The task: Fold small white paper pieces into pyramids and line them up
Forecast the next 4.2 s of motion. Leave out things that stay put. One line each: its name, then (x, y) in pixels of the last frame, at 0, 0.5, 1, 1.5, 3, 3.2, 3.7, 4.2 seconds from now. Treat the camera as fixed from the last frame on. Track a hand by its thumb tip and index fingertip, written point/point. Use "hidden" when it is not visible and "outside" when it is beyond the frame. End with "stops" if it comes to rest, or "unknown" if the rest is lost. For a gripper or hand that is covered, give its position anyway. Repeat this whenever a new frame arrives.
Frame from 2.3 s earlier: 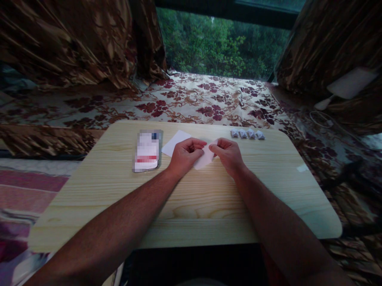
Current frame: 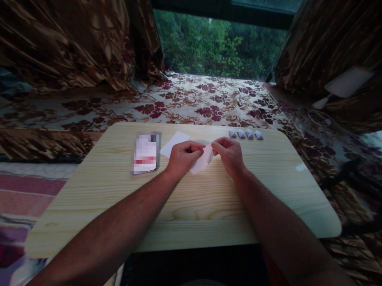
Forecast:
right hand: (213, 144)/(213, 147) (209, 145)/(211, 148) (210, 144)/(211, 149) (211, 144)/(211, 148) (206, 146)/(207, 152) (207, 145)/(208, 153) (203, 149)/(205, 156) (204, 149)/(206, 157)

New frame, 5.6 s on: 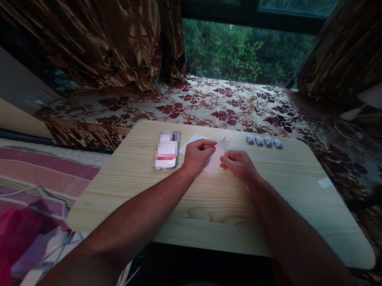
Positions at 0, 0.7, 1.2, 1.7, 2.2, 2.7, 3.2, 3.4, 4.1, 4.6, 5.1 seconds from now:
small white paper piece: (215, 156) (215, 156) (214, 164) (213, 171) (213, 173) (214, 173) (213, 173) (215, 174) (217, 176) (214, 169) (218, 160)
left hand: (216, 148)/(216, 144) (215, 147)/(215, 143) (219, 149)/(220, 147) (222, 155)/(217, 158) (222, 155)/(216, 159) (221, 151)/(223, 151) (220, 149)/(222, 150) (221, 151)/(223, 153) (224, 153)/(224, 155) (218, 145)/(219, 148) (221, 153)/(222, 144)
right hand: (221, 158)/(222, 165) (220, 160)/(222, 167) (220, 159)/(222, 170) (218, 165)/(224, 175) (217, 165)/(225, 175) (218, 166)/(226, 175) (218, 165)/(225, 175) (217, 163)/(226, 174) (219, 161)/(227, 172) (217, 160)/(223, 175) (222, 154)/(225, 164)

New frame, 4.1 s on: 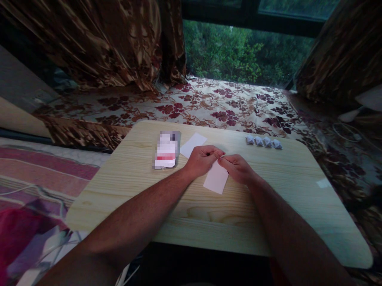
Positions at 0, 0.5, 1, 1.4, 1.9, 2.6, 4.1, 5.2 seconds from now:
small white paper piece: (216, 176) (214, 169) (218, 160) (219, 162) (219, 161) (216, 163) (218, 161) (222, 164)
left hand: (223, 154)/(224, 156) (218, 145)/(218, 149) (221, 154)/(221, 144) (221, 156)/(224, 147) (219, 155)/(223, 148) (217, 154)/(222, 147) (221, 152)/(219, 148) (222, 153)/(219, 151)
right hand: (218, 161)/(227, 172) (217, 161)/(222, 175) (222, 154)/(224, 165) (226, 154)/(227, 160) (226, 154)/(227, 160) (226, 156)/(221, 155) (225, 155)/(227, 158) (223, 154)/(224, 157)

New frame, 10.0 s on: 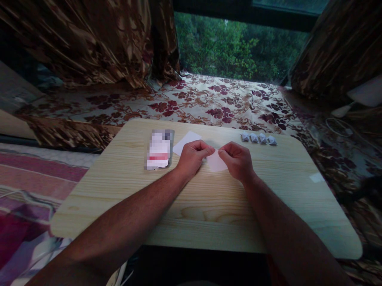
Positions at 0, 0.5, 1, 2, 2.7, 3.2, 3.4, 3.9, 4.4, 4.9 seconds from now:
small white paper piece: (216, 160) (216, 161) (219, 163) (221, 162) (222, 161) (223, 160) (224, 159) (223, 158) (219, 162) (217, 164)

